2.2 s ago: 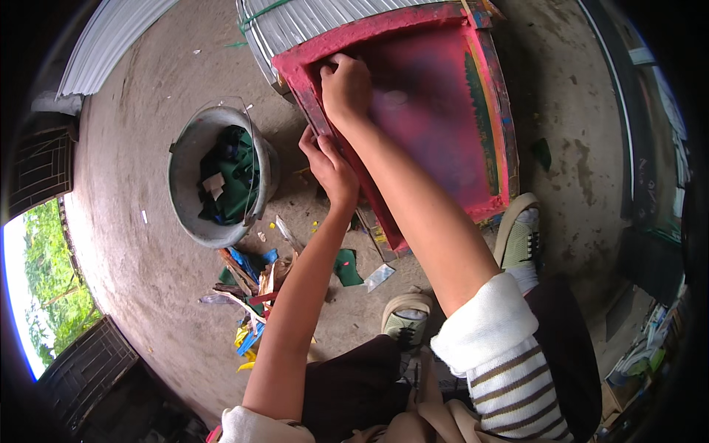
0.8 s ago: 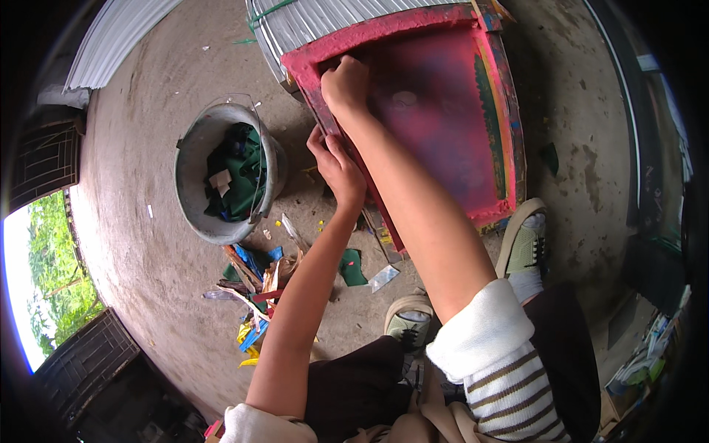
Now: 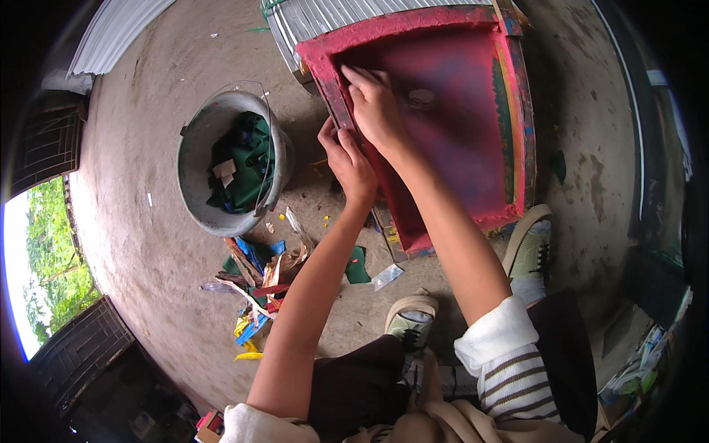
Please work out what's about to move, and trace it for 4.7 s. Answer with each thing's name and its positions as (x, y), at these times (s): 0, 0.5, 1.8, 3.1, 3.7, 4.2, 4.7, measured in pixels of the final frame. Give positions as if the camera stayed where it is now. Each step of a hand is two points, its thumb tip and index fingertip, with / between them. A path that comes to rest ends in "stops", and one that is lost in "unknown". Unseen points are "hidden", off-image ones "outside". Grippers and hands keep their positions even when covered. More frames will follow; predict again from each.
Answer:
left hand: (340, 128)/(334, 118) (341, 130)/(334, 121) (407, 33)/(404, 1) (397, 4)/(393, 2) (398, 5)/(391, 3) (399, 5)/(395, 1) (413, 55)/(420, 46)
right hand: (354, 84)/(343, 63) (420, 79)/(430, 47) (441, 73)/(437, 61) (422, 47)/(412, 51) (431, 47)/(418, 51) (429, 51)/(417, 55) (450, 68)/(434, 62)

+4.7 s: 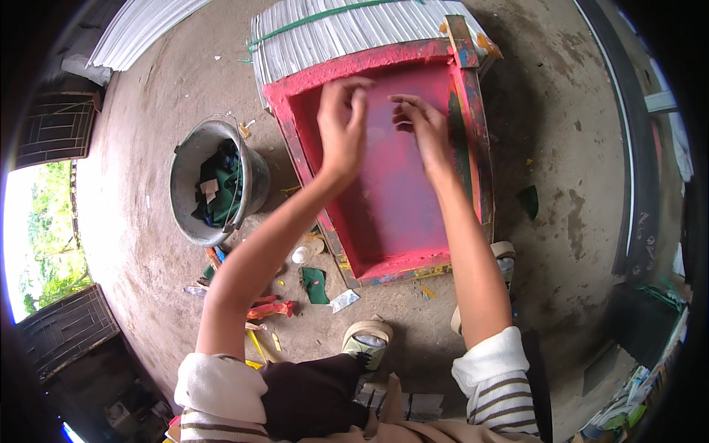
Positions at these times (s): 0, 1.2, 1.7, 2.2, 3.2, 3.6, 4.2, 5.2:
left hand: (359, 94)/(369, 84) (351, 93)/(345, 89) (339, 92)/(341, 99) (321, 93)/(327, 105) (329, 91)/(324, 100) (336, 92)/(329, 97) (342, 91)/(337, 92) (357, 92)/(348, 89)
right hand: (404, 103)/(390, 98) (393, 65)/(388, 39) (398, 67)/(395, 43) (389, 66)/(386, 42) (390, 66)/(389, 43) (388, 67)/(388, 43) (392, 65)/(389, 42) (396, 65)/(395, 44)

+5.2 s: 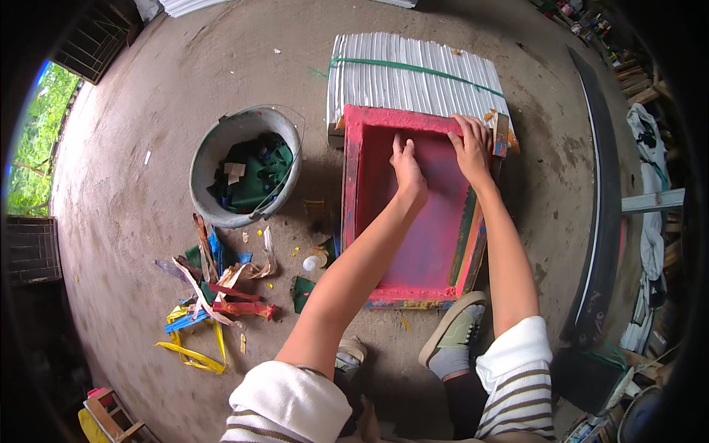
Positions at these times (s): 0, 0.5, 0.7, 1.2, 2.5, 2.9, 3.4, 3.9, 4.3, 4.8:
left hand: (408, 140)/(397, 133) (411, 137)/(388, 132) (411, 137)/(390, 132) (382, 131)/(377, 140) (387, 130)/(381, 137) (390, 131)/(381, 136) (387, 133)/(382, 137) (380, 129)/(377, 142) (381, 133)/(379, 141) (397, 132)/(397, 129)

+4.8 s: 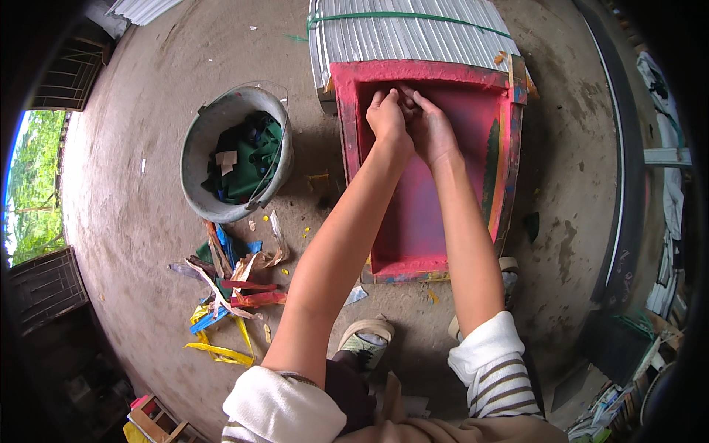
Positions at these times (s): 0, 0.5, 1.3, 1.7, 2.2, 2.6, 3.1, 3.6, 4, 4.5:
left hand: (395, 91)/(395, 87) (389, 89)/(387, 86) (398, 79)/(395, 77) (398, 81)/(392, 81) (396, 87)/(387, 97) (399, 89)/(394, 89) (380, 130)/(370, 120) (312, 180)/(300, 159) (347, 181)/(333, 152) (356, 186)/(351, 163)
right hand: (415, 91)/(398, 86) (416, 92)/(405, 89) (440, 66)/(441, 54) (417, 73)/(423, 55) (414, 79)/(420, 59) (446, 103)/(435, 75) (583, 229)/(580, 207) (555, 250)/(554, 230) (439, 195)/(440, 187) (362, 180)/(382, 160)

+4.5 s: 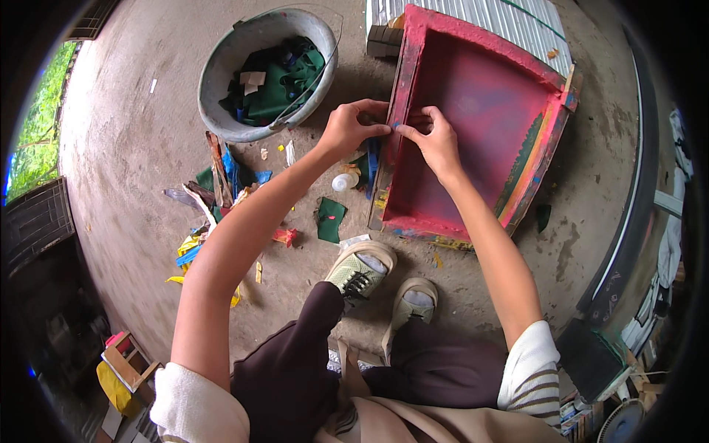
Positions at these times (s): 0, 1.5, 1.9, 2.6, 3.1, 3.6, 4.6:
red wooden screen-printing frame: (470, 135) (472, 129) (477, 136) (478, 148) (475, 148) stops
left hand: (389, 130)/(386, 108) (391, 127)/(392, 100) (396, 142)/(390, 112) (412, 137)/(422, 133) (414, 136)/(422, 131) (417, 135)/(423, 129) (384, 155)/(410, 143)
right hand: (395, 126)/(418, 112) (410, 126)/(422, 126) (409, 133)/(419, 133) (416, 160)/(424, 159) (409, 156)/(422, 158) (413, 155)/(422, 157) (415, 163)/(418, 162)

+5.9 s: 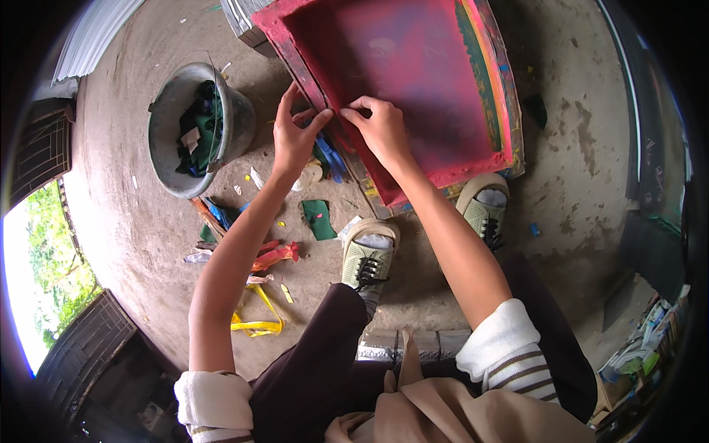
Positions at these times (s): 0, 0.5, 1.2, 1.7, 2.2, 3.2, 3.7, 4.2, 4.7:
red wooden screen-printing frame: (401, 83) (403, 82) (408, 86) (423, 83) (415, 78) (401, 92) (406, 100) stops
left hand: (329, 112)/(300, 83) (329, 110)/(300, 82) (337, 108)/(302, 76) (361, 169)/(346, 118) (340, 174)/(353, 130) (478, 192)/(479, 159) (472, 179)/(477, 156) (457, 172)/(455, 165) (463, 167)/(459, 166)
right hand: (346, 111)/(353, 111) (342, 109)/(351, 104) (354, 137)/(361, 126) (396, 197)/(400, 173) (411, 187)/(404, 167) (503, 178)/(520, 164) (503, 176)/(522, 158) stops

